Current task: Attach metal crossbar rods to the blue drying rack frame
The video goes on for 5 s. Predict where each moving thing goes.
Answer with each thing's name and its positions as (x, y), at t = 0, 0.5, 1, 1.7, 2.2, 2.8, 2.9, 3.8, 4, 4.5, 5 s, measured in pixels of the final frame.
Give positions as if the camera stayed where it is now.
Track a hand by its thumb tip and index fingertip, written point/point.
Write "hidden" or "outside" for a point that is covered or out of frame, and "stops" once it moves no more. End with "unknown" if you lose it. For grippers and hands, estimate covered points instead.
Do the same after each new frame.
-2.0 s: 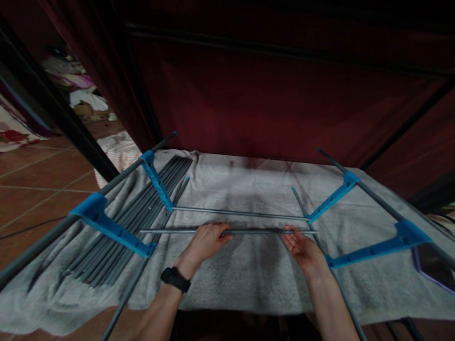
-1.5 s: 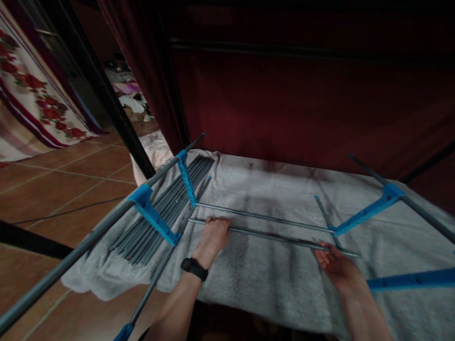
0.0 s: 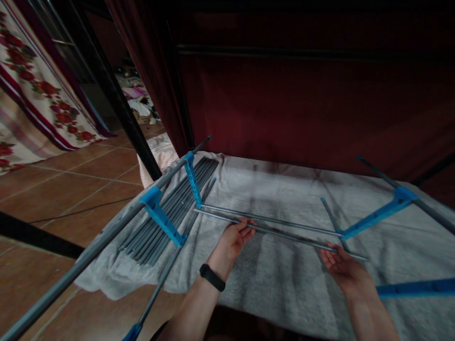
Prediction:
gray metal crossbar rod: (275, 234) (272, 233) (277, 229) (219, 176) (290, 152) (257, 219) (256, 222) (263, 240) (269, 245) (278, 248) (279, 244)
left hand: (247, 221)/(246, 221) (258, 229)/(257, 226) (262, 222)/(260, 220) (258, 206)/(252, 191) (251, 205)/(255, 187) (248, 222)/(255, 217) (248, 225)/(255, 220) (246, 242)/(250, 243) (242, 242)/(247, 246) (239, 243)/(246, 246) (243, 242)/(250, 243)
right hand: (335, 250)/(337, 247) (327, 247)/(330, 243) (330, 249)/(333, 245) (285, 243)/(282, 243) (305, 241)/(308, 243) (312, 241)/(313, 236) (313, 241)/(313, 235) (326, 251)/(330, 248) (330, 256)/(333, 253) (340, 265)/(342, 258) (327, 256)/(329, 250)

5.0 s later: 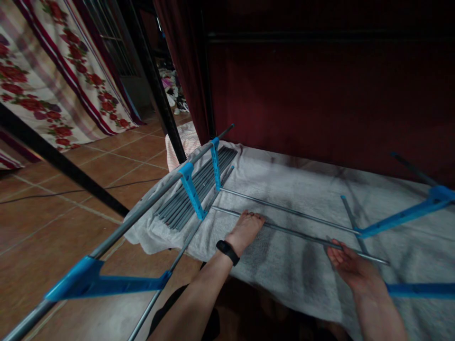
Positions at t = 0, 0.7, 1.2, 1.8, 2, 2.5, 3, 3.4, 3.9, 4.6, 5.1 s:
gray metal crossbar rod: (290, 231) (291, 232) (291, 231) (283, 225) (283, 224) (281, 222) (285, 222) (292, 222) (292, 220) (282, 218) (285, 223)
left hand: (256, 224)/(262, 226) (262, 224)/(267, 224) (261, 223)/(267, 224) (264, 221)/(267, 218) (265, 220)/(266, 218) (263, 220)/(266, 218) (251, 212)/(257, 215) (239, 204)/(237, 201) (232, 192)/(223, 186) (255, 206)/(255, 204) (274, 219)/(273, 216)
right hand: (340, 250)/(342, 244) (341, 250)/(343, 243) (338, 246)/(341, 242) (343, 244)/(347, 242) (344, 243)/(348, 241) (342, 241)/(346, 239) (345, 243)/(348, 241) (352, 242)/(355, 241) (353, 243)/(356, 242) (338, 239)/(341, 237) (326, 235)/(330, 233)

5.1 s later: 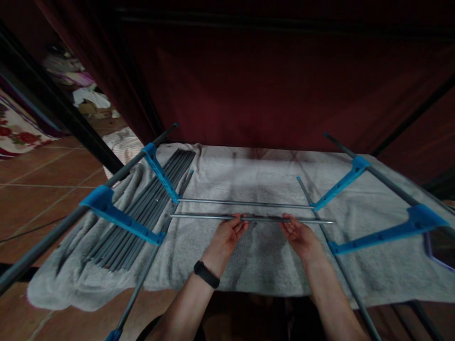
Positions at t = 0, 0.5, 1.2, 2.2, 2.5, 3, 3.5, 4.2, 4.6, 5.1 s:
gray metal crossbar rod: (252, 219) (251, 215) (234, 199) (275, 130) (262, 185) (235, 209) (238, 217) (240, 223) (241, 226) (252, 228)
left hand: (241, 218)/(238, 216) (248, 213)/(246, 212) (258, 202)/(259, 203) (233, 188)/(236, 181) (230, 199)/(237, 194) (226, 212)/(234, 208) (232, 221)/(239, 217) (230, 228)/(236, 223) (234, 230)/(237, 229) (234, 232)/(238, 228)
right hand: (289, 219)/(292, 216) (289, 219)/(292, 215) (275, 212)/(271, 213) (288, 212)/(287, 210) (289, 213)/(289, 210) (295, 216)/(297, 212) (307, 216)/(310, 214) (314, 222)/(315, 220) (315, 227)/(318, 223) (313, 231)/(314, 224)

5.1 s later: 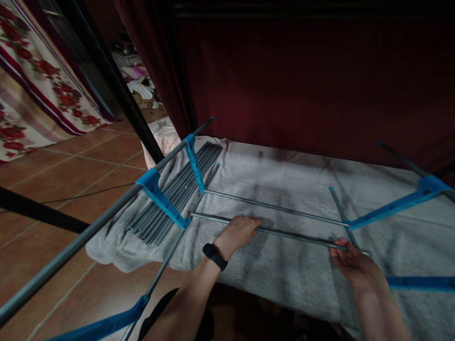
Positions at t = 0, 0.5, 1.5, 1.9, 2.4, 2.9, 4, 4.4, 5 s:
gray metal crossbar rod: (273, 232) (274, 232) (275, 228) (269, 227) (269, 217) (265, 213) (282, 223) stops
left hand: (255, 232)/(259, 229) (254, 230)/(259, 232) (256, 229)/(262, 228) (254, 228)/(260, 228) (231, 211)/(232, 211) (216, 198)/(210, 185) (240, 210)/(238, 206) (244, 215)/(241, 213) (247, 215)/(244, 212)
right hand: (344, 251)/(346, 243) (344, 252)/(346, 243) (335, 243)/(337, 236) (333, 240)/(337, 236) (339, 233)/(342, 233) (339, 236)/(343, 234) (338, 240)/(342, 236) (340, 243)/(343, 237) (337, 240)/(341, 236)

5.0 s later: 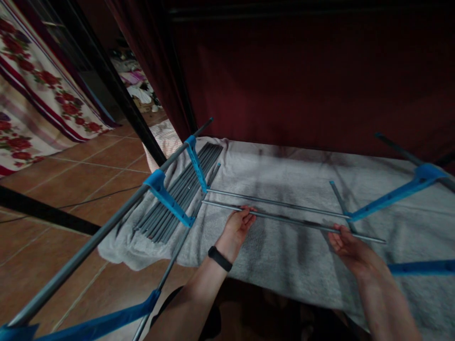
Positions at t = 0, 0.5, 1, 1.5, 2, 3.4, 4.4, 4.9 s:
gray metal crossbar rod: (286, 220) (282, 218) (285, 219) (283, 220) (277, 217) (275, 216) (283, 219) (287, 219)
left hand: (249, 211)/(246, 209) (247, 209)/(246, 206) (248, 212)/(246, 208) (247, 211)/(247, 209) (246, 209)/(247, 207) (244, 208)/(245, 206) (231, 201)/(230, 200) (217, 194)/(209, 191)

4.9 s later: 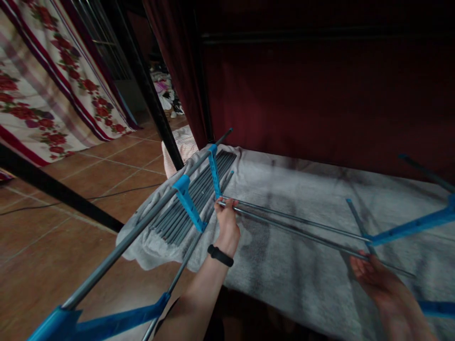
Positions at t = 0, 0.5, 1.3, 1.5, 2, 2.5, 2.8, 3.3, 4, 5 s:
gray metal crossbar rod: (301, 234) (303, 232) (301, 235) (302, 236) (302, 237) (302, 239) (302, 240) (297, 239) (291, 238) (288, 237)
left hand: (231, 202)/(224, 198) (244, 207)/(243, 198) (249, 219)/(252, 219) (249, 219)/(253, 222) (255, 225)/(259, 222) (260, 229)/(266, 230) (261, 231)/(267, 231) (263, 230)/(270, 235) (262, 231)/(268, 231) (263, 230)/(268, 229)

